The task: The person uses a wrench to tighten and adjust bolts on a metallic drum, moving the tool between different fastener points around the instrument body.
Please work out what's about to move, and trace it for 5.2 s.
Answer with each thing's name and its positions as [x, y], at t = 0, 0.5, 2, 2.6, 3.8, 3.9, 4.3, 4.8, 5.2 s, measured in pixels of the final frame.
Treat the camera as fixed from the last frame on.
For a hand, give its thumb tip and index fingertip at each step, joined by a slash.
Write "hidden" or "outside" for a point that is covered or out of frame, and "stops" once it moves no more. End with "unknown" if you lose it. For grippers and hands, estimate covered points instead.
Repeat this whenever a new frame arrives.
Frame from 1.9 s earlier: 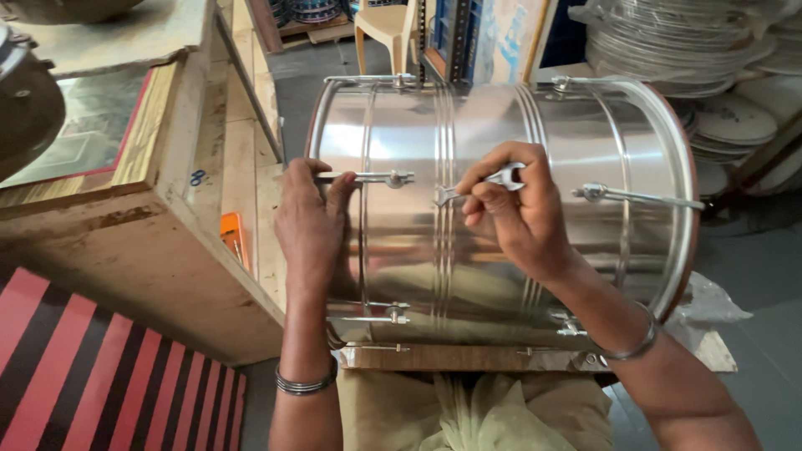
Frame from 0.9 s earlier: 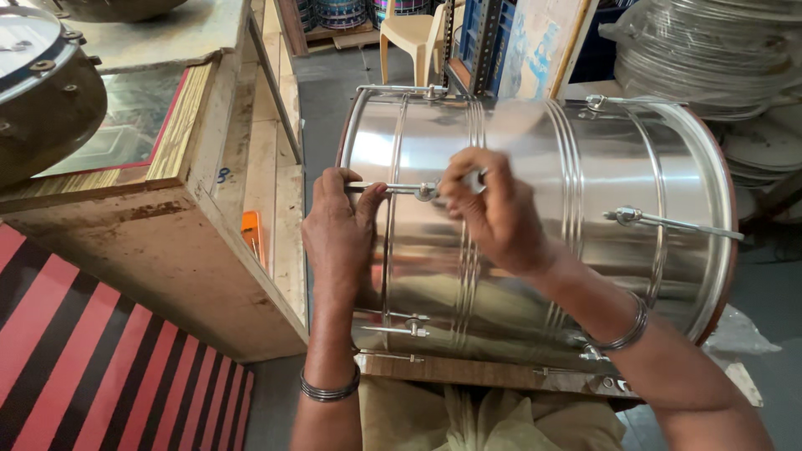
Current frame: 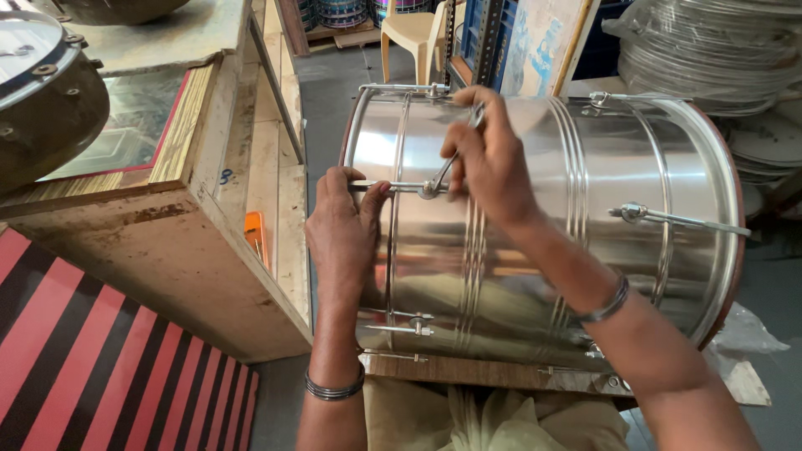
shiny steel drum: [533, 232] [534, 234] [509, 238] [498, 239] stops
silver open-ended wrench: [459, 149] [452, 175] [777, 181] [792, 262] [785, 217] [786, 213] [789, 210] [691, 249] [686, 197]
left hand: [388, 184]/[356, 183] [388, 184]/[357, 181] [377, 195]/[341, 187] [369, 196]/[334, 188] [366, 196]/[330, 188] [367, 194]/[332, 186] stops
right hand: [457, 124]/[457, 105] [441, 161]/[443, 134] outside outside outside outside outside [701, 256]/[724, 240] [701, 165]/[709, 144]

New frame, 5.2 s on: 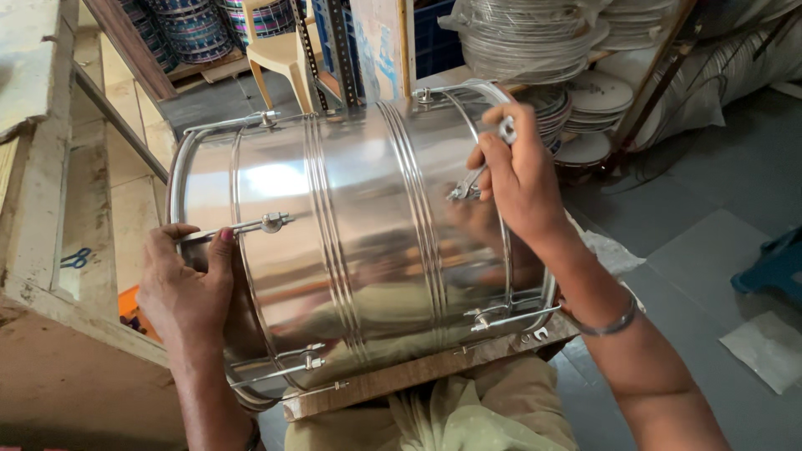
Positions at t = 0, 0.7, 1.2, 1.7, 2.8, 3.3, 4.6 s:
silver open-ended wrench: [486, 162] [495, 164] [493, 166] [502, 167] [494, 161] stops
right hand: [486, 134]/[488, 116] [500, 148]/[505, 128] [499, 162]/[506, 149] [496, 157]/[500, 141] [494, 125]/[494, 117] [490, 122]/[488, 114] [498, 123]/[496, 115]

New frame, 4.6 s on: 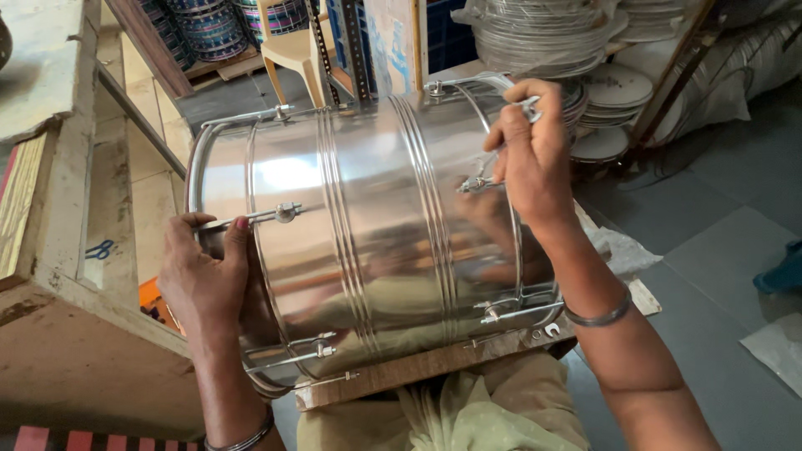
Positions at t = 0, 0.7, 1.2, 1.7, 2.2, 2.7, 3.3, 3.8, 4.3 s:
shiny steel drum: [377, 232] [375, 230] [376, 229] [379, 231] [377, 231] [377, 230] [376, 235] [385, 223] [386, 200]
silver open-ended wrench: [505, 143] [499, 142] [493, 153] [476, 184] [473, 185] [473, 187] hidden hidden hidden
left hand: [246, 220]/[206, 222] [242, 220]/[204, 223] [242, 222]/[203, 226] [243, 221]/[204, 224] [242, 222]/[203, 225] [242, 221]/[203, 224] [240, 223]/[204, 225] [249, 231]/[209, 233] [258, 270]/[217, 267]
right hand: [511, 109]/[509, 101] [509, 101]/[502, 100] [477, 146]/[474, 142] [462, 194]/[469, 176] [467, 192]/[462, 175] [466, 193]/[467, 179] [468, 192]/[465, 180] [490, 368]/[483, 370] [634, 226]/[628, 222]

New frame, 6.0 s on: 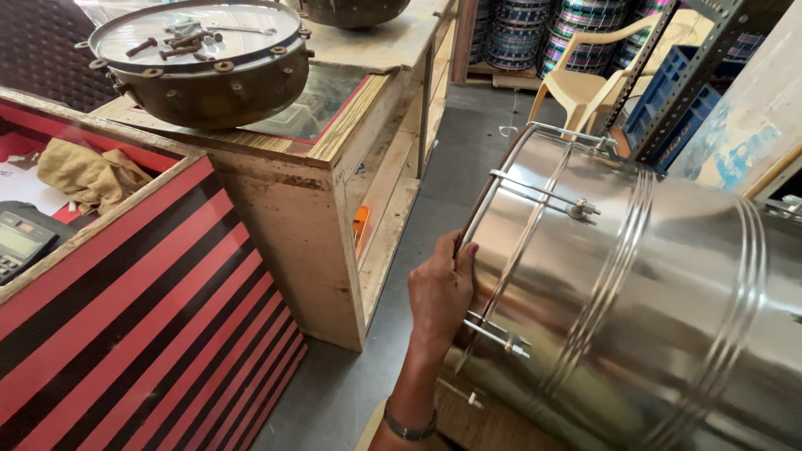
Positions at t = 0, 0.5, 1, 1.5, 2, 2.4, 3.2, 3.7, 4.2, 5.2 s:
shiny steel drum: [652, 301] [668, 303] [620, 297] [621, 283] [621, 283] [624, 280] [627, 278] [623, 284] stops
silver open-ended wrench: hidden hidden outside outside outside outside outside [791, 264] outside outside
left hand: [472, 243]/[461, 236] [466, 247]/[455, 237] [458, 248]/[446, 233] [567, 209]/[563, 182] [556, 213]/[555, 195] [558, 214]/[556, 194] [555, 217]/[553, 197] stops

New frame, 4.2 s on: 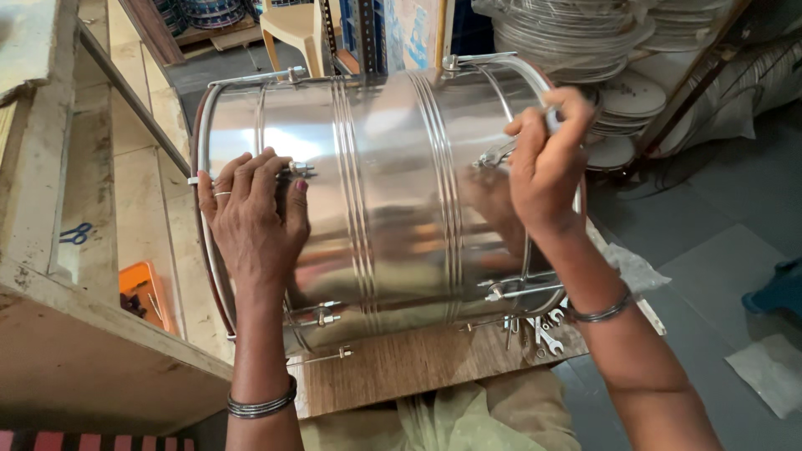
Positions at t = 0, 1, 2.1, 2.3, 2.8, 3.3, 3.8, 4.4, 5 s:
silver open-ended wrench: [521, 138] [502, 139] [507, 137] [490, 118] [504, 129] [502, 123] [512, 151] [521, 100] [513, 129]
right hand: [536, 113]/[546, 96] [515, 122]/[528, 100] [510, 121]/[515, 101] [494, 80]/[489, 61] [503, 111]/[511, 81] [510, 81]/[510, 61] [519, 136]/[531, 112] [521, 83]/[548, 35] [520, 112]/[531, 81]

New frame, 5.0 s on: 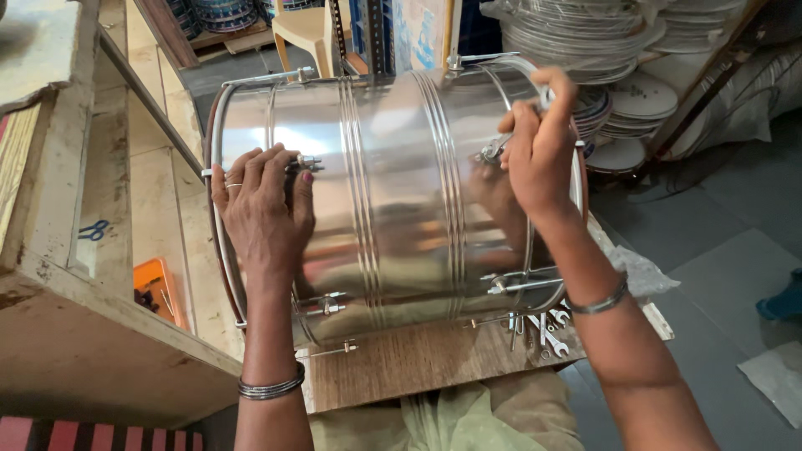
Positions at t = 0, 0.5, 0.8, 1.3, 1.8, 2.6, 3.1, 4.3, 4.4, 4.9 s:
shiny steel drum: [397, 204] [408, 208] [409, 204] [413, 200] [416, 199] stops
silver open-ended wrench: [518, 127] [448, 127] [352, 155] [332, 127] [342, 139] [352, 126] [335, 141] [345, 115] [355, 102] [329, 139]
left hand: [306, 174]/[294, 155] [288, 171]/[292, 157] [296, 167]/[295, 157] [302, 165]/[299, 157] stops
right hand: [524, 110]/[535, 79] [449, 114]/[464, 76] [345, 155]/[355, 127] [323, 109]/[328, 86] [335, 123]/[337, 100] [353, 104]/[353, 85] [329, 136]/[330, 113] [334, 75]/[332, 74] [356, 66]/[355, 58] [321, 127]/[325, 107]

